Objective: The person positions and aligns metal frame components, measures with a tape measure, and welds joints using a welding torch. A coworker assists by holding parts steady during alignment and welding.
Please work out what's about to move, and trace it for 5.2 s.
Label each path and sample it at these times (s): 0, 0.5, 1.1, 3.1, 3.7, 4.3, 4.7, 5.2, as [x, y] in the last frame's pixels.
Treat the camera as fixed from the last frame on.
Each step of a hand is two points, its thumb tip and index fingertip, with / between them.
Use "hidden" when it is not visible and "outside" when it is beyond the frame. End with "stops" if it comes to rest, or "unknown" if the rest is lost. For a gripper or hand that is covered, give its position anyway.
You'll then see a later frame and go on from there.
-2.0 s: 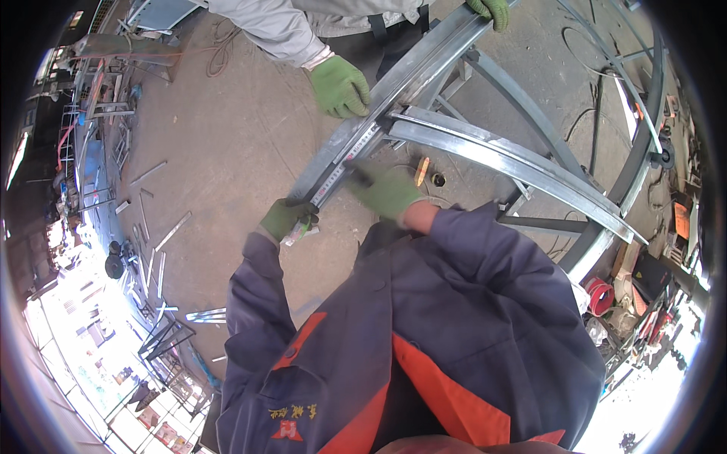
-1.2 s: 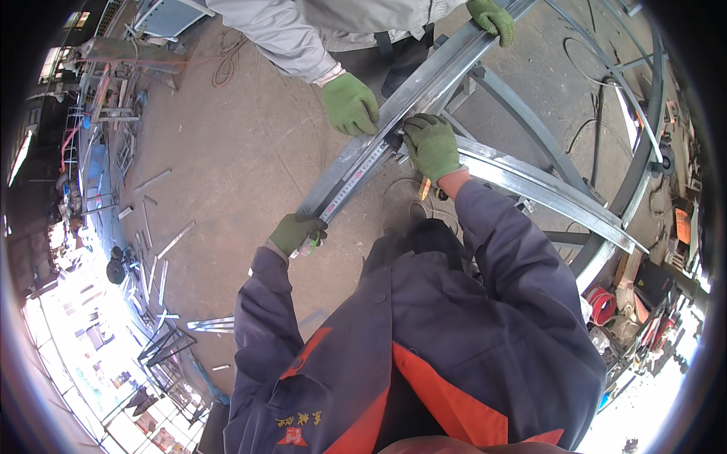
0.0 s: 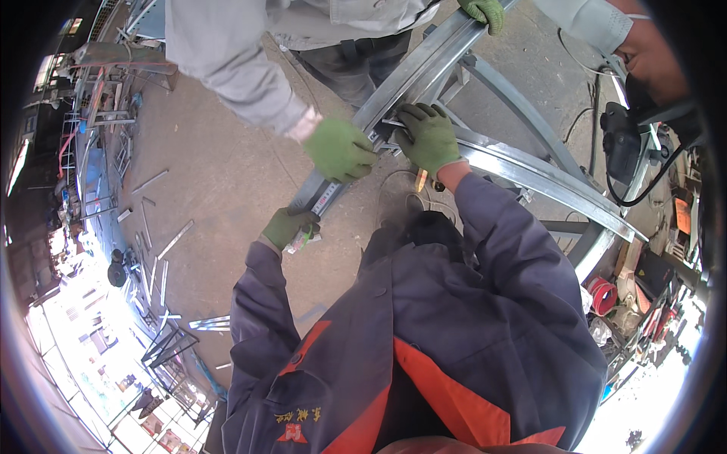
right hand: [401, 131]/[401, 116] [429, 136]/[429, 122] stops

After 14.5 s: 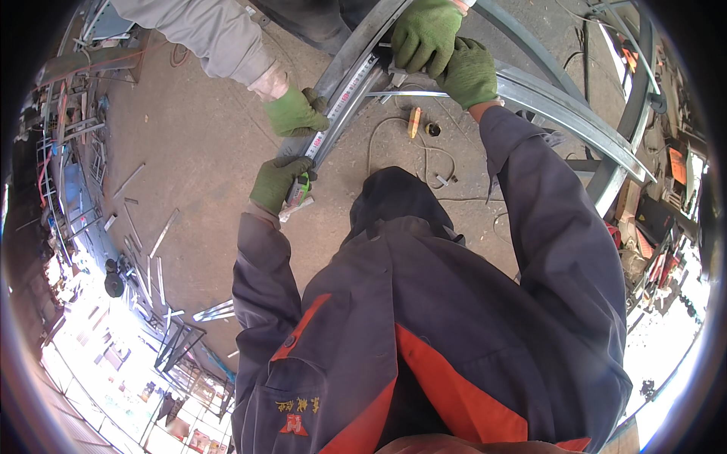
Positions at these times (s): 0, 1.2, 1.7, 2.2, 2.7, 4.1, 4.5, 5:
short galvanized steel channel: [524, 91] [528, 93] [528, 92] [526, 91] [538, 98] [528, 96] [521, 96] [523, 99]
right hand: [433, 62]/[437, 52] [434, 56]/[435, 51] [434, 54]/[436, 47] [433, 54]/[435, 45] [431, 59]/[434, 48] [472, 64]/[470, 57] [502, 95]/[509, 65] [607, 159]/[621, 148]

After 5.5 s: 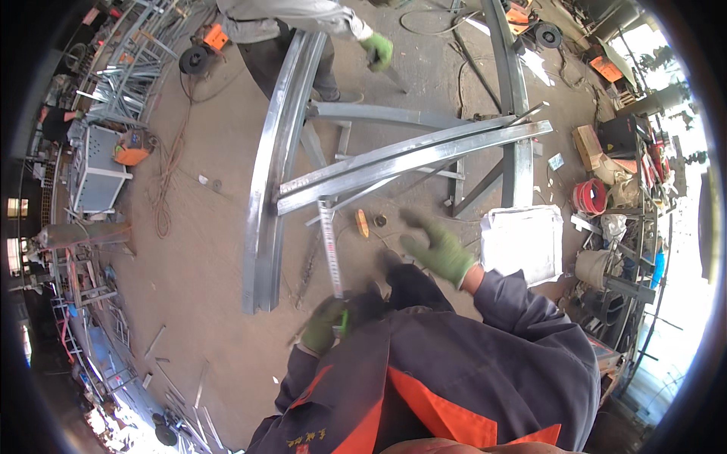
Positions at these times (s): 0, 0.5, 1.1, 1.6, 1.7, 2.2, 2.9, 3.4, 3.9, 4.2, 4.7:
green tape measure: [341, 322] [364, 347] [396, 372] [504, 342] [526, 340] [567, 318] [605, 268] [609, 230] [621, 209] [617, 199] [597, 157]
left hand: [339, 303]/[348, 296] [371, 345]/[380, 336] [404, 359]/[412, 345] [513, 327]/[513, 305] [537, 327]/[534, 305] [580, 326]/[581, 301] [610, 261]/[606, 244] [608, 226]/[600, 219] [623, 202]/[616, 199] [620, 191]/[612, 190] [599, 149]/[589, 146]
right hand: [405, 244]/[405, 212] [401, 320]/[400, 300] [409, 377]/[409, 358] [494, 355]/[518, 313] [513, 354]/[531, 311] [553, 334]/[570, 300] [601, 276]/[604, 246] [609, 239]/[605, 213] [621, 220]/[615, 195] [616, 210]/[609, 184] [600, 170]/[586, 148]

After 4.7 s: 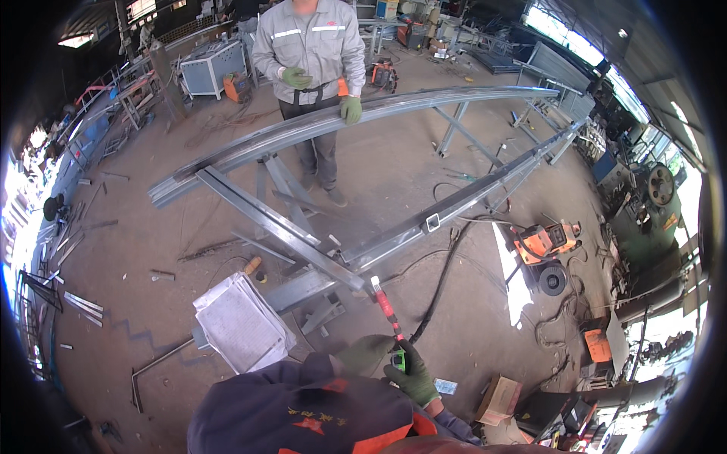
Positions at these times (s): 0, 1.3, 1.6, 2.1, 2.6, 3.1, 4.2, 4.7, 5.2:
green tape measure: [399, 360] [384, 257] [383, 254] [371, 261] [369, 265] [370, 257] [332, 303] [338, 308] [358, 301]
thin dark metal bar: [334, 243] hidden hidden hidden hidden hidden [342, 262] [349, 255] [384, 273]
left hand: [392, 345]/[395, 341] [302, 279]/[294, 274] [304, 279]/[296, 274] [306, 279]/[298, 273] [305, 277]/[298, 273] [305, 276]/[298, 272] [329, 291]/[331, 281] [336, 298]/[343, 292] [361, 287]/[367, 281]
right hand: [385, 370]/[397, 344] [383, 266]/[376, 244] [382, 262]/[375, 241] [371, 267]/[362, 248] [368, 271]/[360, 249] [365, 266]/[364, 241] [334, 253]/[337, 245] [344, 256]/[348, 254] [410, 278]/[405, 266]

